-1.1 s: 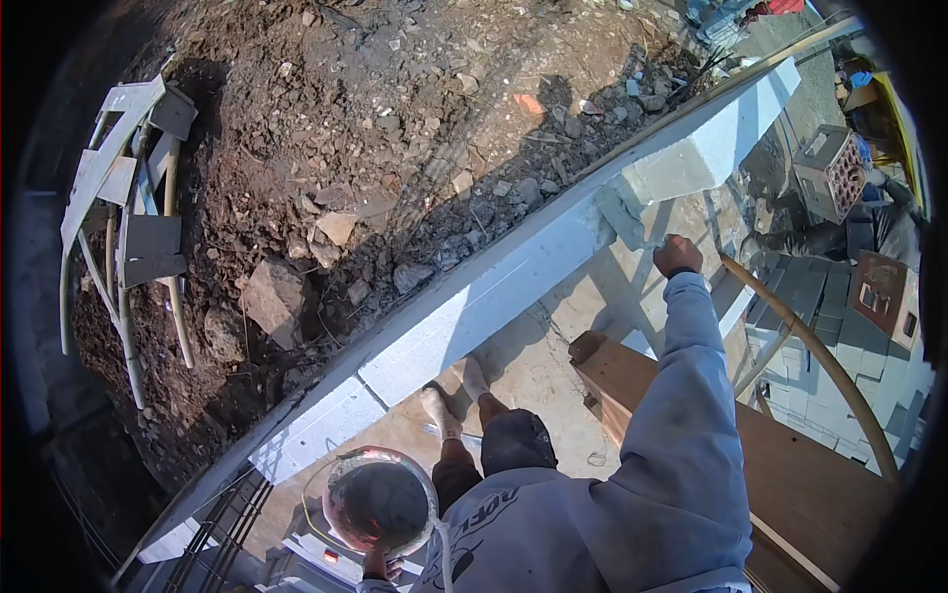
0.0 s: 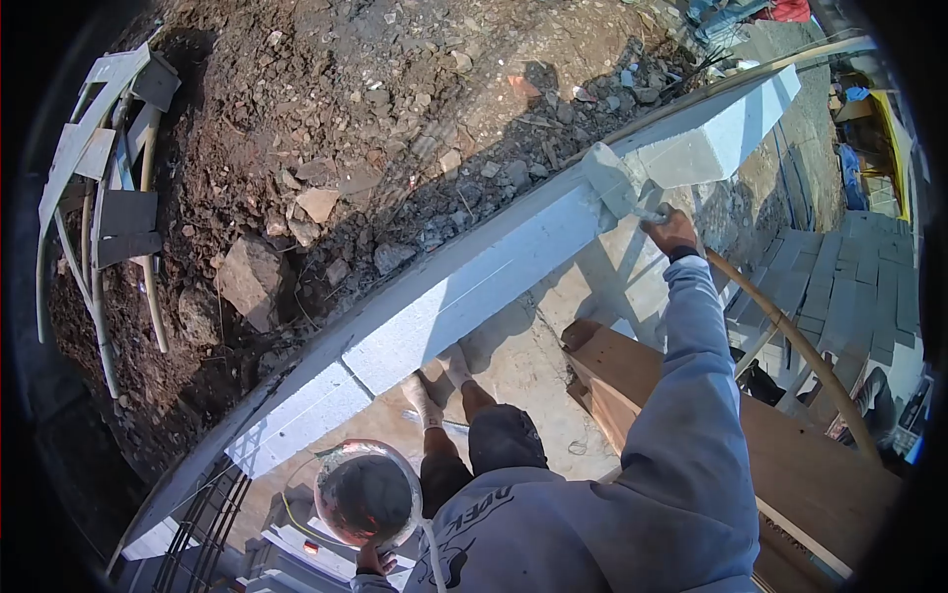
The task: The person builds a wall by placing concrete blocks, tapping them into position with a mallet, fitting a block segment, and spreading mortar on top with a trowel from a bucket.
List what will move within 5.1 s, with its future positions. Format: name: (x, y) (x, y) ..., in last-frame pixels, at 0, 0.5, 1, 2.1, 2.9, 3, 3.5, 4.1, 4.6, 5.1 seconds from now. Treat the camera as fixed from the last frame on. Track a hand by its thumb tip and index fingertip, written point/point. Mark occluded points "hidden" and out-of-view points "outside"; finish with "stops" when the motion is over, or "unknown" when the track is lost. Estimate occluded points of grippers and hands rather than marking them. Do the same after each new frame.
mortar trowel: (618, 188) (653, 169) (653, 172) (638, 236) (609, 296) (626, 258) (598, 230) (454, 351) (361, 427) (364, 396)
pink mortar bucket: (367, 497) (369, 482) (369, 479) (368, 478) (370, 473) (372, 471) (371, 488) (355, 496) (351, 512) (351, 525)
left hand: (378, 538)/(379, 537) (369, 530)/(369, 531) (369, 521)/(371, 524) (371, 524)/(369, 518) (374, 515)/(372, 512) (375, 515)/(373, 512) (377, 529)/(376, 528) (361, 535)/(363, 535) (362, 545)/(364, 544) (363, 557)/(365, 556)
right hand: (646, 223)/(660, 214) (666, 217)/(671, 210) (656, 224)/(661, 214) (606, 283)/(618, 277) (572, 344)/(593, 335) (590, 294)/(610, 289) (579, 271)/(585, 272) (440, 395)/(447, 394) (399, 464)/(405, 451) (388, 445)/(396, 434)

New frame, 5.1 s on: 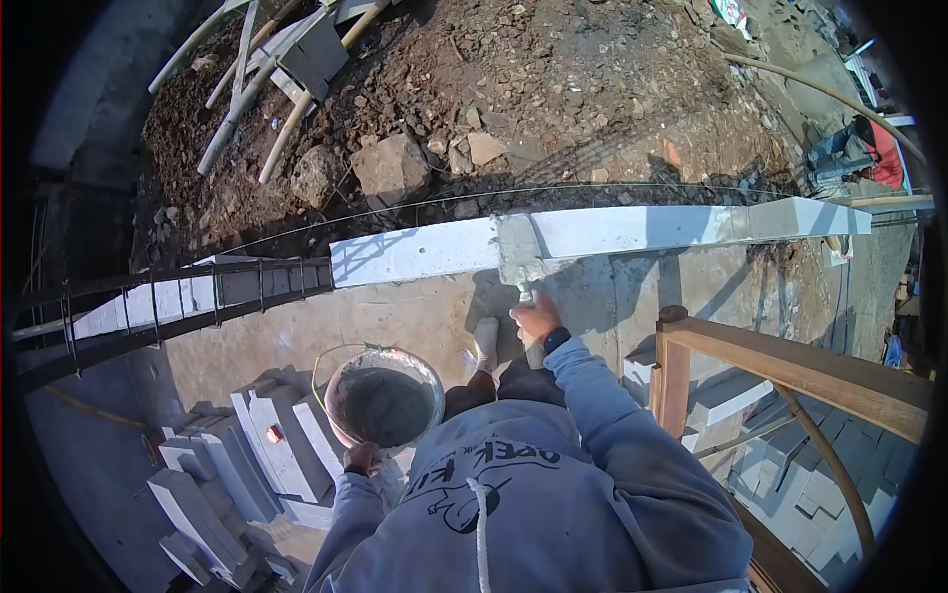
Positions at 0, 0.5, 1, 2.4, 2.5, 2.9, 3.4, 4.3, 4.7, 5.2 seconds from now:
mortar trowel: (520, 259) (617, 280) (641, 253) (602, 241) (590, 246) (523, 231) (385, 361) (314, 424) (340, 463) (350, 498)
pink mortar bucket: (384, 402) (382, 417) (389, 397) (404, 466) (395, 470) (378, 470) (336, 470) (299, 482) (308, 500) (303, 499)
left hand: (374, 441)/(372, 444) (375, 456)/(375, 460) (374, 441)/(372, 447) (401, 501)/(399, 505) (395, 503)/(392, 506) (380, 503)/(378, 505) (336, 497)/(335, 499) (288, 494)/(283, 487) (300, 502)/(290, 486) (299, 504)/(288, 487)
right hand: (514, 312)/(519, 310) (580, 281)/(576, 289) (610, 281)/(613, 282) (578, 257)/(575, 261) (552, 260)/(554, 261) (506, 260)/(515, 261) (423, 394)/(424, 366) (332, 429)/(330, 421) (348, 479)/(342, 455) (366, 518)/(360, 488)

